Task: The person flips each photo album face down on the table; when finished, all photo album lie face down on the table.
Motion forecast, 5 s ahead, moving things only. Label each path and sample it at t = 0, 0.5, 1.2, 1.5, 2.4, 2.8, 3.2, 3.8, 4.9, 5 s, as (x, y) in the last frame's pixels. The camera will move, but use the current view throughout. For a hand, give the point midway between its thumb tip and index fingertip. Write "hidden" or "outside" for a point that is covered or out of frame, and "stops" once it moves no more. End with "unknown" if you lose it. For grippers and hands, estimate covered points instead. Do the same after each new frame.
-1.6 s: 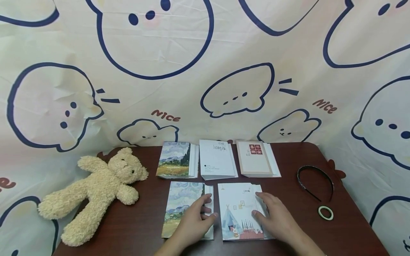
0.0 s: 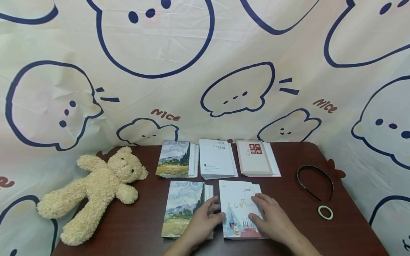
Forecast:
white and blue photo album with tent illustration: (243, 210) (242, 209) (239, 207) (237, 207) (231, 204) (229, 203) (231, 203) (236, 203) (245, 204) (246, 204)
left hand: (217, 205) (218, 205) (218, 203) (219, 202) (219, 199) (221, 198) (224, 199) (228, 200) (237, 214) (235, 215)
right hand: (246, 206) (245, 206) (241, 206) (239, 205) (232, 202) (228, 201) (228, 201) (237, 197) (253, 195) (253, 195)

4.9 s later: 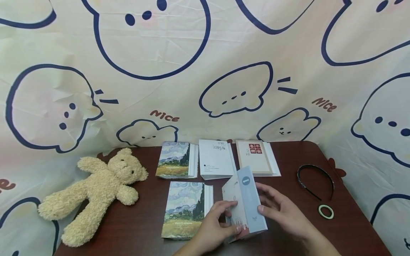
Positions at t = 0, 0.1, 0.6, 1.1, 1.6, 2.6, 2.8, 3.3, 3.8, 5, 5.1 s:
white and blue photo album with tent illustration: (245, 204) (245, 204) (247, 205) (251, 207) (253, 209) stops
left hand: (236, 214) (235, 215) (233, 220) (231, 221) (232, 220) (232, 219) (231, 218) (223, 212) (207, 203) (172, 202) (170, 202)
right hand: (252, 194) (253, 195) (257, 195) (263, 198) (268, 202) (269, 209) (268, 208) (260, 202) (244, 200) (202, 207) (199, 208)

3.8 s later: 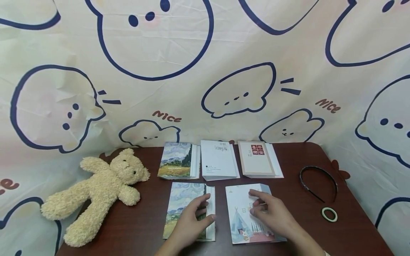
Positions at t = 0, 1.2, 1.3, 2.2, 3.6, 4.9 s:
photo album with wheat field painting and green spine: (190, 211) (190, 211) (190, 211) (190, 212) (182, 213) (182, 211)
left hand: (209, 204) (174, 203) (172, 203) (168, 207) (158, 205) (163, 201)
right hand: (246, 201) (204, 208) (201, 210) (191, 215) (185, 214) (181, 215)

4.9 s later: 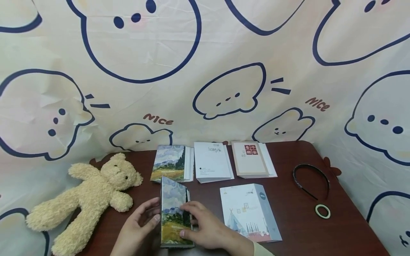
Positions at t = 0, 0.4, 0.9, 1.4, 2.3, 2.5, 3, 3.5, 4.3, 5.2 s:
photo album with wheat field painting and green spine: (176, 215) (173, 214) (170, 213) (170, 213) (184, 212) (188, 212) (192, 212) (195, 214) (196, 215) (190, 216)
left hand: (156, 206) (158, 204) (158, 203) (162, 202) (173, 205) (175, 207) (182, 212) (184, 214) (183, 214) (179, 212)
right hand: (175, 219) (174, 219) (171, 220) (174, 218) (187, 206) (191, 203) (199, 202) (206, 202) (210, 209) (206, 214)

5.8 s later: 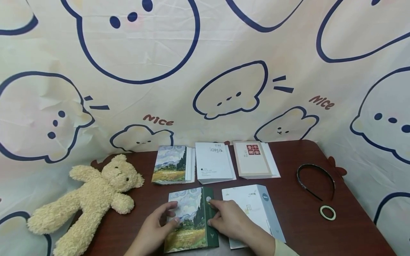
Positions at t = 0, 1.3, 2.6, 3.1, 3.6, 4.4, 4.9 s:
photo album with wheat field painting and green spine: (174, 165) (174, 165) (174, 165) (173, 165) (169, 165) (165, 164) (162, 163)
left hand: (176, 210) (157, 187) (153, 177) (152, 177) (146, 176) (143, 174) (142, 170)
right hand: (203, 212) (176, 190) (170, 180) (171, 181) (168, 181) (167, 178) (164, 177)

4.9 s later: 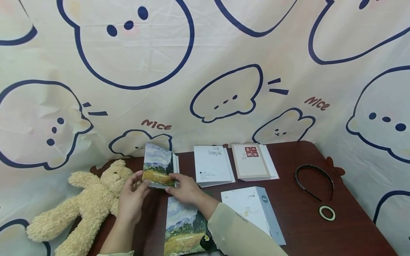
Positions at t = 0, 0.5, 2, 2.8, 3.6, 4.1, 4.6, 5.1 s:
photo album with wheat field painting and green spine: (161, 166) (158, 165) (159, 165) (166, 163) (172, 162) (171, 165) (169, 169) (167, 171)
left hand: (141, 174) (143, 172) (153, 172) (162, 173) (167, 178) (165, 181) (160, 183) (156, 185)
right hand: (163, 181) (160, 181) (161, 169) (167, 164) (175, 164) (178, 168) (179, 172) (179, 175)

